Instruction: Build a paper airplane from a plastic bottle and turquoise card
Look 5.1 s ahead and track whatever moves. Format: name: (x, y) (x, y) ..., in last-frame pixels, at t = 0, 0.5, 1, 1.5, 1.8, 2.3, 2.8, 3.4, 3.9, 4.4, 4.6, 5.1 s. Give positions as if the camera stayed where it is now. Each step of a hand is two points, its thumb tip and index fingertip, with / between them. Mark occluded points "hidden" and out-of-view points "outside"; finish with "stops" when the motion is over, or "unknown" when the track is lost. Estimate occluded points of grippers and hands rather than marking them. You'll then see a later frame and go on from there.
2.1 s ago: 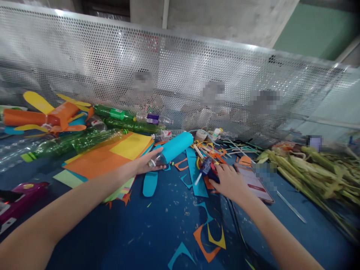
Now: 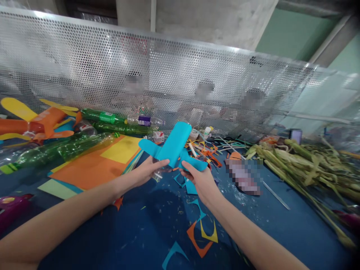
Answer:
plastic bottle wrapped in turquoise card: (173, 146) (176, 147) (176, 148) (178, 147) (177, 144) (183, 149) (179, 151) (181, 151) (182, 151) (181, 152) (182, 152) (175, 153)
turquoise card wing: (172, 155) (173, 156) (172, 157) (171, 157) (169, 155) (171, 160) (167, 156) (169, 161) (170, 161) (170, 162) (171, 163) (162, 158)
left hand: (170, 161)/(173, 154) (171, 162)/(174, 155) (172, 164)/(173, 157) (173, 167)/(173, 155) (170, 163)/(170, 150) (172, 170)/(173, 152) (169, 170)/(168, 140) (170, 171)/(170, 153) (170, 170)/(170, 154) (171, 171)/(173, 154) (171, 171)/(173, 152) unknown
right hand: (183, 161)/(181, 160) (182, 162)/(180, 163) (180, 164)/(180, 163) (180, 165)/(183, 162) (187, 158)/(184, 159) (179, 167)/(179, 169) (177, 169)/(177, 169) (176, 169)/(177, 172) (177, 169)/(176, 172) (176, 170)/(177, 174) (174, 172)/(177, 173) (206, 147)/(207, 142)

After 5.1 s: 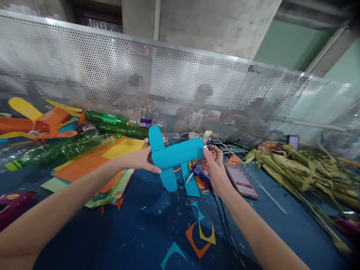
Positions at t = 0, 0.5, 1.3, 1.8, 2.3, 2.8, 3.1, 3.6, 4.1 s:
plastic bottle wrapped in turquoise card: (177, 154) (170, 157) (170, 157) (146, 142) (138, 147) (130, 152) (126, 155) stops
turquoise card wing: (163, 159) (155, 152) (168, 142) (149, 131) (146, 137) (143, 144) (140, 148) stops
right hand: (205, 150)/(206, 146) (190, 164)/(188, 152) (172, 173)/(171, 166) (164, 193)/(161, 190) (169, 187)/(167, 193) (172, 183)/(171, 190) (171, 184)/(171, 192) (169, 187)/(170, 195) (188, 161)/(178, 166)

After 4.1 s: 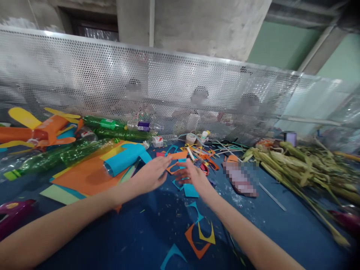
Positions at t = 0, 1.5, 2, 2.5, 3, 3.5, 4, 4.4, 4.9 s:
blue hot glue gun: hidden (199, 171) (203, 173) (204, 167) (201, 162) stops
small orange card rectangle: (178, 155) (167, 174) (167, 175) (168, 175) (167, 175) (169, 176) (171, 179) (170, 180) (168, 180)
left hand: (166, 172)/(174, 162) (164, 176)/(164, 167) (163, 177)/(164, 168) (164, 177)/(165, 168) (164, 177)/(165, 168) (166, 179)/(165, 169) (166, 181)/(168, 175) (165, 181)/(166, 169) (165, 179)/(165, 165)
right hand: (184, 162)/(175, 167) (199, 180)/(204, 172) (215, 185)/(205, 171) (217, 175)/(206, 163) (211, 170)/(203, 159) (180, 171)/(182, 172) (173, 182)/(176, 179) (174, 182)/(177, 180) (174, 187)/(171, 181)

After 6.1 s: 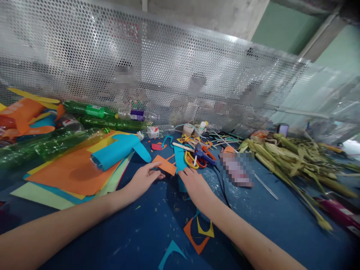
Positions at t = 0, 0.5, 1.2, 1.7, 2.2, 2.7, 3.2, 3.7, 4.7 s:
small orange card rectangle: (164, 165) (165, 169) (163, 169) (163, 168) (179, 138) (177, 142) (177, 142) hidden hidden
long turquoise card strip: (181, 162) (181, 162) (181, 162) (181, 162) (181, 162) (168, 168) (165, 160) (171, 146) (182, 136)
left hand: (160, 172)/(162, 163) (165, 176)/(166, 174) (161, 176)/(166, 171) (162, 170)/(163, 160) (163, 176)/(165, 176) (161, 178)/(164, 178) (161, 178)/(164, 178) (161, 179)/(164, 180) (162, 180)/(166, 181)
right hand: (186, 180)/(180, 176) (181, 176)/(170, 168) (172, 181)/(166, 175) (178, 181)/(163, 172) (187, 147)/(180, 135) (175, 170)/(179, 169) (182, 178)/(181, 178) (183, 165)/(175, 157) (178, 151)/(178, 138)

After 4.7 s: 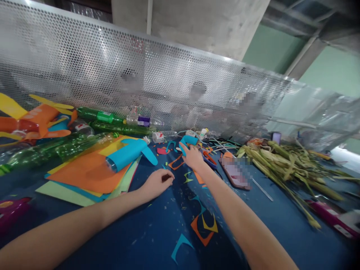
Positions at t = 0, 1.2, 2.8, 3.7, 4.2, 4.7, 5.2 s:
plastic bottle wrapped in turquoise card: (127, 154) (129, 152) (130, 141) (129, 145) (129, 149) stops
turquoise card wing: (142, 148) (144, 148) (143, 137) (142, 140) stops
yellow card sheet: (113, 147) hidden (126, 156) (140, 172) (171, 190) (170, 185) (170, 186)
large orange card sheet: (90, 171) (90, 171) (106, 174) (100, 173) stops
left hand: (173, 180)/(176, 181) (138, 157)/(139, 144) (136, 145)/(134, 128) (135, 149)/(132, 132) (173, 167)/(169, 159) (172, 197)/(176, 185) (173, 197)/(176, 198)
right hand: (184, 155)/(184, 143) (112, 193)/(113, 192) (134, 189)/(133, 188) (156, 183)/(153, 182) (191, 202)/(183, 195) (193, 190)/(191, 187) (189, 188)/(192, 182)

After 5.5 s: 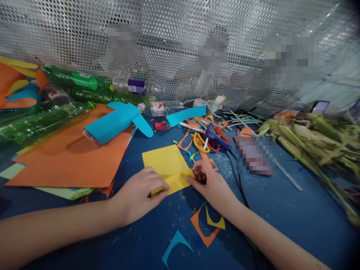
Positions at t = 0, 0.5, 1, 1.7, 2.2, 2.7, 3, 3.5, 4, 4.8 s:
left hand: (167, 192)/(170, 193) (166, 192)/(169, 193) (164, 190)/(167, 194) (166, 196)/(174, 195) (163, 198)/(171, 195) (165, 196)/(173, 196) (165, 198)/(171, 196) (165, 197)/(171, 196) (165, 197)/(171, 196) (162, 202)/(170, 199)
right hand: (190, 177)/(195, 174) (189, 177)/(193, 174) (189, 177)/(194, 176) (189, 177)/(194, 176) (189, 177)/(194, 176) (199, 171)/(196, 168) (186, 202)/(178, 196) (184, 201)/(177, 196) (185, 201)/(178, 197) (188, 195)/(182, 195)

